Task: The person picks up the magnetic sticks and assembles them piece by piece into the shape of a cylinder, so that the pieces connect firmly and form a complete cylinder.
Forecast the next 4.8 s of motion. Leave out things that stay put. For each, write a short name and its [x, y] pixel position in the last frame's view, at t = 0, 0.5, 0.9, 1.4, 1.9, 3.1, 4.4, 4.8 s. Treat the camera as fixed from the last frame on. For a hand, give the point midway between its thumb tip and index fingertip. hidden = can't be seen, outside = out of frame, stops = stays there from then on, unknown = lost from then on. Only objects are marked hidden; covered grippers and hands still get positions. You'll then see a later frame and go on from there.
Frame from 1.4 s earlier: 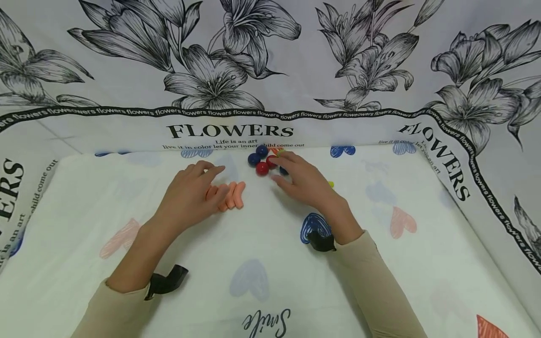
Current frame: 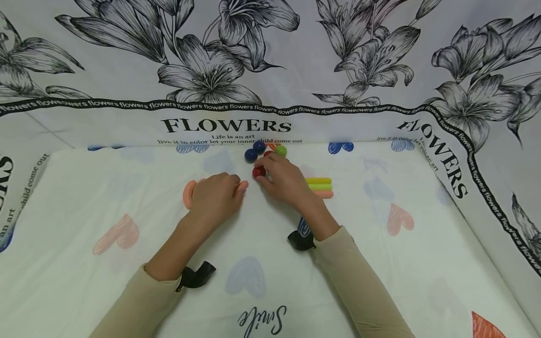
curved pink magnetic stick: [241, 191] [242, 193] [241, 188] [242, 217] [246, 232] stops
red magnetic ball: [259, 172] [258, 171] [260, 172] [259, 174] [260, 186] [257, 213] stops
left hand: [232, 192] [233, 195] [239, 191] [243, 210] [245, 226] stops
right hand: [250, 173] [249, 172] [250, 174] [250, 174] [252, 190] [251, 216] [265, 170] [272, 166]

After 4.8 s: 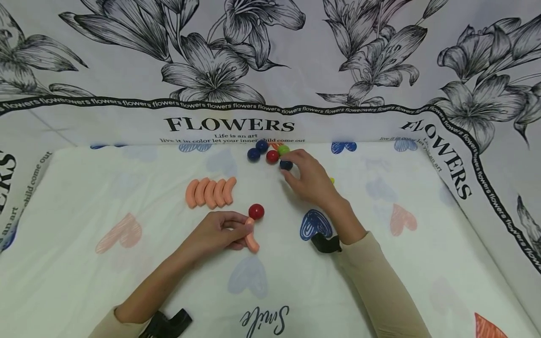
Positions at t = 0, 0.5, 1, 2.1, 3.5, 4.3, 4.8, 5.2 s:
red magnetic ball: [256, 212] [255, 209] [256, 209] [254, 206] [250, 203] [253, 209] [252, 211] [249, 214]
blue magnetic ball: [286, 164] [288, 164] [291, 171] [278, 216] [267, 242] [268, 250] stops
left hand: [246, 227] [246, 225] [247, 224] [245, 221] [240, 218] [244, 224] [243, 226] [241, 229]
right hand: [275, 166] [279, 166] [282, 170] [270, 219] [258, 246] [257, 254] stops

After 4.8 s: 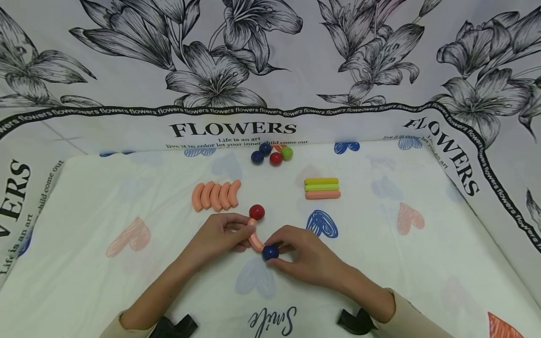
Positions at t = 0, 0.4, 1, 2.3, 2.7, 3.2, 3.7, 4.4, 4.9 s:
curved pink magnetic stick: [254, 238] [252, 240] [258, 240] [261, 236] stops
red magnetic ball: [256, 212] [253, 215] [251, 217] stops
blue magnetic ball: [270, 253] [270, 252] [280, 244] [285, 236] stops
curved pink magnetic stick: [233, 193] [233, 193] [233, 193] [237, 187] [238, 186] [243, 187] [248, 191] stops
left hand: [248, 227] [246, 231] [238, 230] [231, 195] [229, 190] [234, 192] [244, 194] [249, 186] [253, 186]
right hand: [260, 258] [260, 258] [268, 250] [274, 241] stops

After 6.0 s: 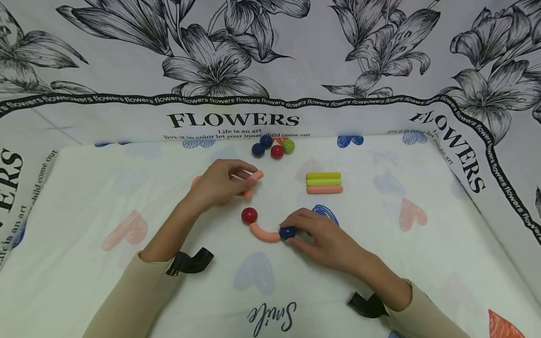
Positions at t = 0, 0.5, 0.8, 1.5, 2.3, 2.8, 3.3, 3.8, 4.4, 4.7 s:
red magnetic ball: [249, 216] [249, 215] [249, 215] [249, 216] [253, 219] [253, 220] [251, 225] stops
curved pink magnetic stick: [250, 183] [253, 186] [255, 188] [255, 193] [258, 197] [257, 197] [254, 201] stops
left hand: [251, 177] [253, 182] [255, 185] [256, 190] [259, 195] [258, 195] [252, 198] stops
right hand: [277, 238] [277, 237] [278, 237] [277, 236] [284, 234] [284, 234] [285, 228] [285, 221] [288, 167] [278, 154]

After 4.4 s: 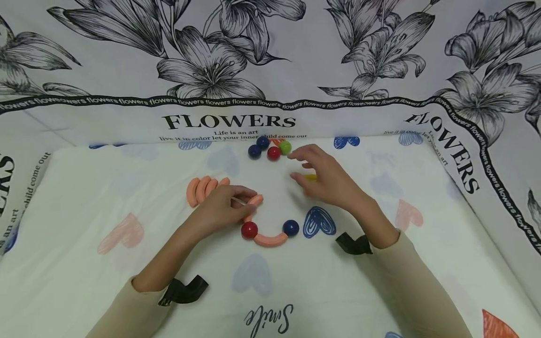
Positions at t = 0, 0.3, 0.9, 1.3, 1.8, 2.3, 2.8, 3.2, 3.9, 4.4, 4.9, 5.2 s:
curved pink magnetic stick: [270, 241] [270, 241] [270, 241] [270, 241] [270, 241] [270, 241] [270, 241] [270, 241] [270, 241] [270, 241] [274, 240] [281, 239]
red magnetic ball: [249, 230] [249, 230] [249, 230] [249, 230] [249, 230] [249, 230] [249, 230] [249, 230] [249, 230] [249, 230] [252, 235] [257, 241]
curved pink magnetic stick: [251, 206] [252, 206] [251, 206] [251, 205] [251, 206] [251, 206] [252, 206] [252, 206] [252, 207] [252, 207] [250, 210] [249, 219]
red magnetic ball: [274, 153] [274, 153] [274, 153] [273, 154] [274, 160] [277, 171] [279, 194] [274, 196] [271, 197] [270, 197] [266, 198] [260, 200]
right hand: [284, 168] [275, 155] [267, 150] [265, 159] [264, 164] [266, 174] [269, 198] [266, 199] [270, 193] [278, 230] [281, 227] [281, 221]

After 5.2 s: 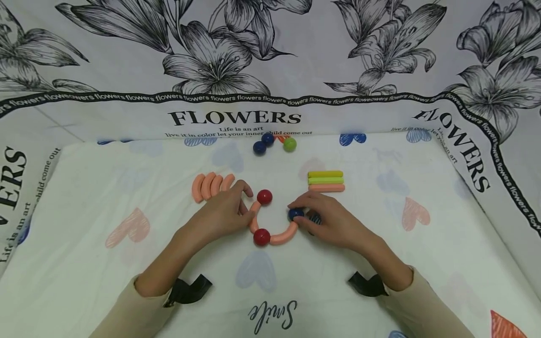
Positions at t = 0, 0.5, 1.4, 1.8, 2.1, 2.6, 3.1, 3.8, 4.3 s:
curved pink magnetic stick: [286, 236] [291, 229] [289, 223] [287, 216] [286, 200] [287, 195] stops
red magnetic ball: [261, 238] [268, 235] [272, 238] [276, 239] [286, 222] [292, 217] [296, 215] [298, 211] [297, 209]
blue magnetic ball: [296, 214] [297, 206] [284, 200] [278, 198] [270, 188] stops
curved pink magnetic stick: [254, 216] [257, 218] [255, 228] [256, 235] [264, 231] [271, 228] [277, 228] [282, 226] [281, 225]
red magnetic ball: [265, 197] [264, 195] [251, 203] [246, 211] [247, 214] [253, 217] [256, 219] stops
curved pink magnetic stick: [227, 183] [227, 183] [227, 183] [227, 183] [227, 183] [229, 187] [234, 181] [246, 191] [246, 185]
left hand: [248, 205] [259, 195] [248, 207] [244, 213] [241, 213] [220, 187] [224, 184] [237, 193] [245, 185]
right hand: [286, 218] [287, 209] [272, 226] [267, 237] [278, 224] [281, 220] [287, 217] [291, 213] [290, 212]

